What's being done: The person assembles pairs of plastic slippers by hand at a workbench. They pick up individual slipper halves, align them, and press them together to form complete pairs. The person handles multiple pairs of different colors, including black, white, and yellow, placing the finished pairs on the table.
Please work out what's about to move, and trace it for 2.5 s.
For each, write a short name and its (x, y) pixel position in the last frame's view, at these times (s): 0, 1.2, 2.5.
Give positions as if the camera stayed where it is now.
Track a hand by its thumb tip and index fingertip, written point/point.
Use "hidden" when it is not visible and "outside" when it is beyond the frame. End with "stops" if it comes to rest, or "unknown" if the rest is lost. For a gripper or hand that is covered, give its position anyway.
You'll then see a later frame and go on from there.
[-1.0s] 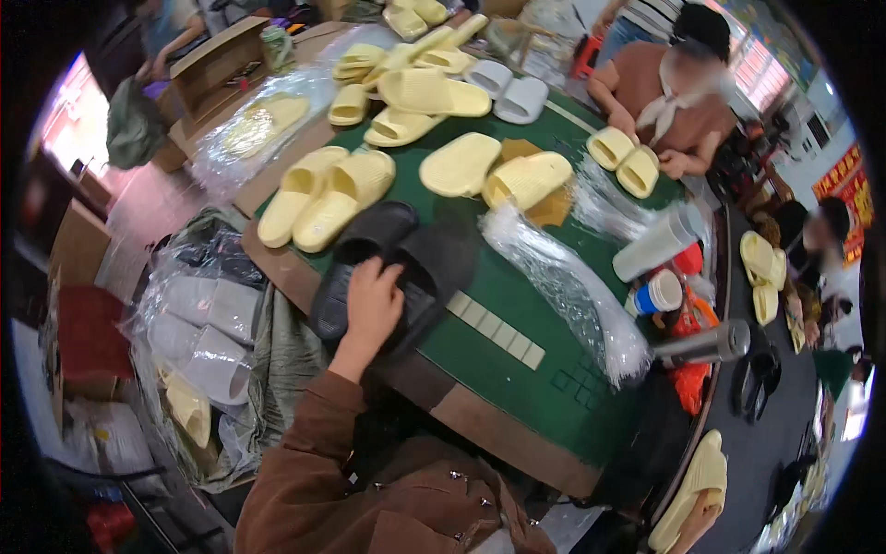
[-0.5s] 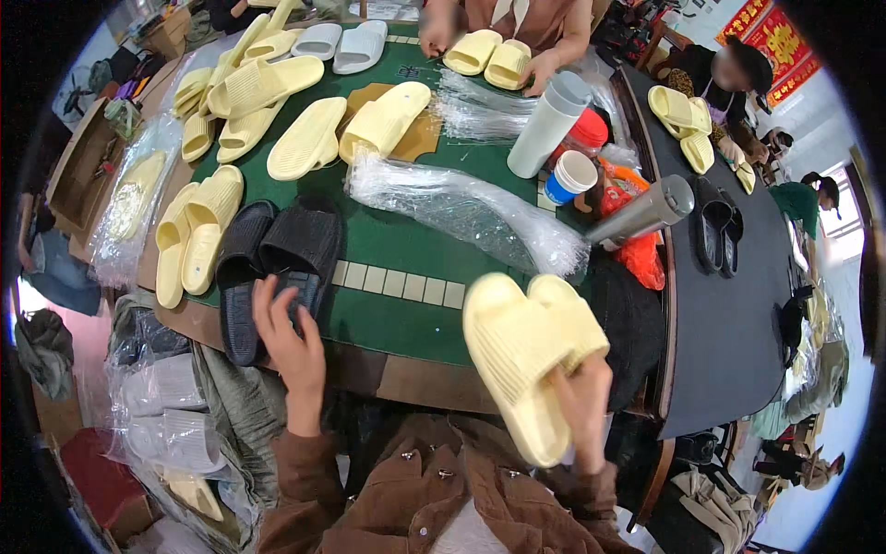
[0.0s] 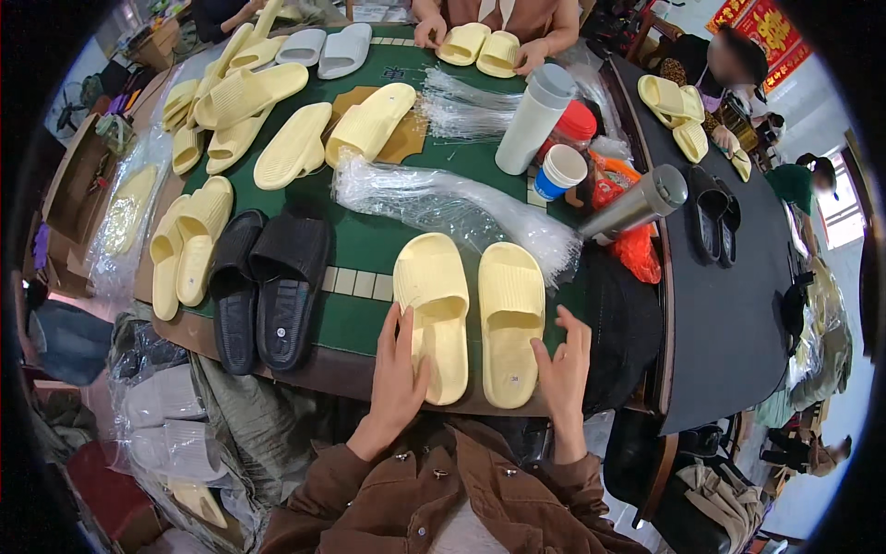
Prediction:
pair of yellow slippers: (464, 319) (461, 331) (484, 335)
left hand: (422, 356)/(404, 307) (399, 356)/(394, 309) (425, 409)/(448, 398)
right hand: (537, 344)/(559, 310) (555, 370)/(559, 348) (539, 373)/(533, 362)

